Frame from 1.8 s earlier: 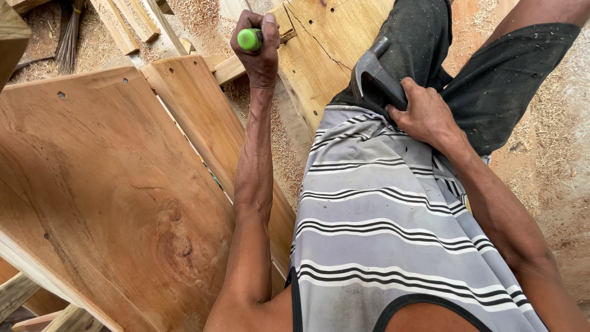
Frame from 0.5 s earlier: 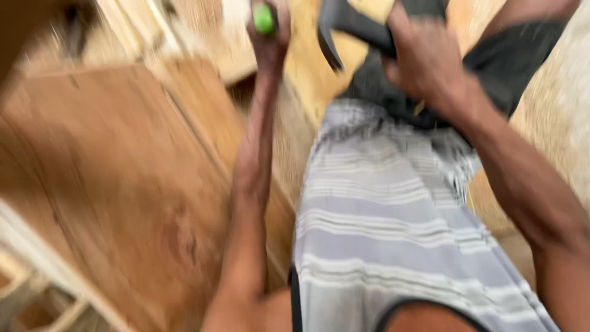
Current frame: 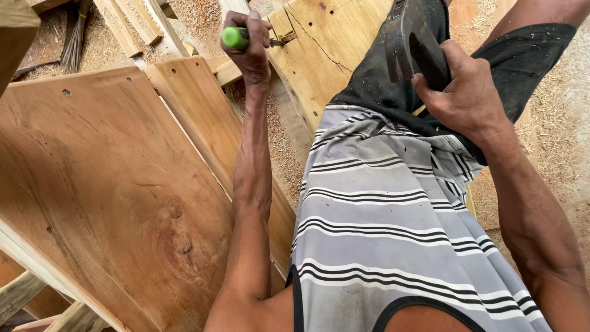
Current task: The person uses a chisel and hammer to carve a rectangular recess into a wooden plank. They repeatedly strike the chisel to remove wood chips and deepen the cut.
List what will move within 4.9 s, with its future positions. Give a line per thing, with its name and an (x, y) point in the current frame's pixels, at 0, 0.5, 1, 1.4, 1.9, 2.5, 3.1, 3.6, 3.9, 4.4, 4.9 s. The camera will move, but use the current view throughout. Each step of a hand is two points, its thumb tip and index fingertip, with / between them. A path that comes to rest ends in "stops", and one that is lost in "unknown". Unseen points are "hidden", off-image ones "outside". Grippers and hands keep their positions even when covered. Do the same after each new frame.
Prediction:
green-handled chisel: (240, 39) (253, 30) (257, 23) (260, 15) (265, 10) (280, 5) (243, 32) (265, 26) (270, 21) (271, 9) (273, 0)
black claw hammer: (426, 55) (413, 60) (322, 5) outside outside (430, 8) (446, 62) (426, 66) (369, 3) outside outside
left hand: (260, 11)/(262, 24) (274, 12)/(274, 26) outside/(281, 0) outside outside outside (271, 2)/(274, 6) (284, 9)/(284, 15) (287, 6)/(289, 15) outside outside
right hand: (418, 77)/(435, 70) (406, 82)/(423, 73) (355, 39)/(376, 14) (341, 2)/outside (333, 8)/outside (421, 33)/(444, 23) (424, 84)/(442, 77) (410, 86)/(432, 73) (376, 26)/outside outside outside

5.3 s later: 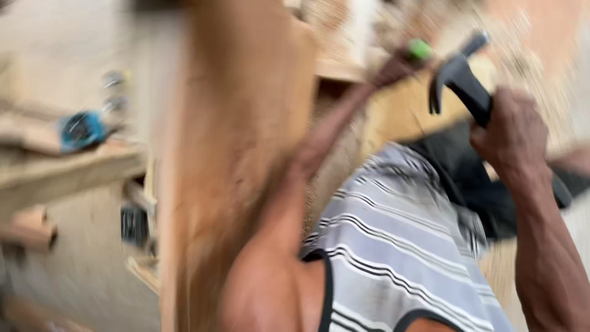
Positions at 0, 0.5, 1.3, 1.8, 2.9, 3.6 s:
green-handled chisel: (418, 51) (396, 61) (387, 61) (396, 65) (397, 58) hidden
black claw hammer: (475, 98) (505, 161) (498, 173) (492, 138) (495, 62) (493, 158)
left hand: (447, 56)/(437, 46) (405, 55)/(402, 61) (412, 62)/(409, 66) (422, 65)/(413, 68) (420, 61)/(412, 64) unknown
right hand: (482, 118)/(499, 113) (488, 169)/(501, 172) (477, 180)/(490, 180) (480, 151)/(502, 149) (487, 69)/(492, 81) (480, 171)/(500, 169)

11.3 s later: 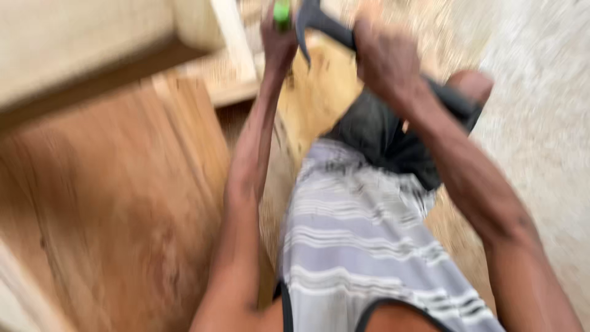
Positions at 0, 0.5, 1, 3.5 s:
green-handled chisel: (281, 14) (281, 12) (278, 15) (265, 24)
black claw hammer: (343, 35) (372, 96) (360, 102) (357, 89)
left hand: (303, 11)/(299, 11) outside/(294, 1) outside/(287, 12) (284, 10)/(277, 21)
right hand: (362, 53)/(365, 38) (366, 113)/(374, 101) (346, 103)/(347, 105) (349, 101)/(357, 95)

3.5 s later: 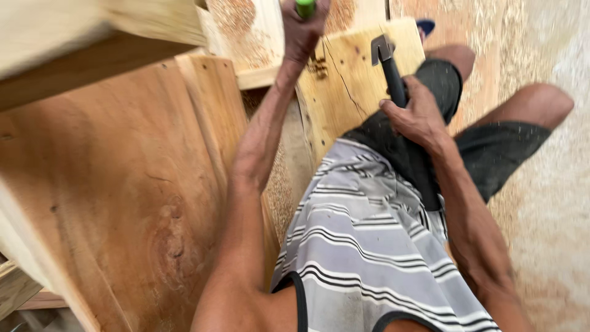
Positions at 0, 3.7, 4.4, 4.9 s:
green-handled chisel: (305, 7) hidden hidden (311, 95)

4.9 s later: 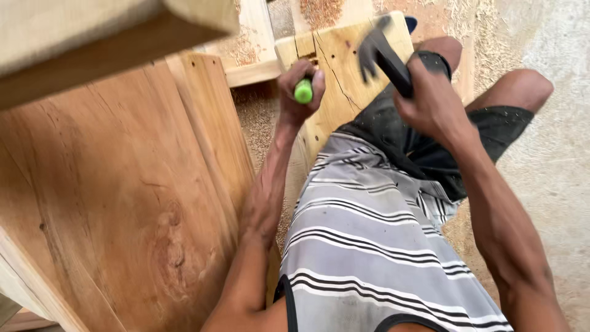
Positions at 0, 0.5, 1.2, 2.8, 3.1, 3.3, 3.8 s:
green-handled chisel: (303, 90) (292, 72) (274, 44) (291, 44) (287, 36) (336, 31) (277, 54)
black claw hammer: (395, 72) (387, 135) (388, 132) (380, 24) (380, 87) (397, 116) (385, 132)
left hand: (320, 62)/(314, 74) (290, 18)/(291, 29) (295, 24)/(297, 31) (310, 20)/(300, 24) (317, 25)/(311, 33) (344, 30)/(337, 37) (297, 37)/(295, 50)
right hand: (400, 92)/(415, 80) (388, 149)/(402, 142) (390, 149)/(402, 140) (359, 58)/(358, 36) (391, 121)/(394, 96) (396, 135)/(409, 124) (389, 152)/(400, 139)

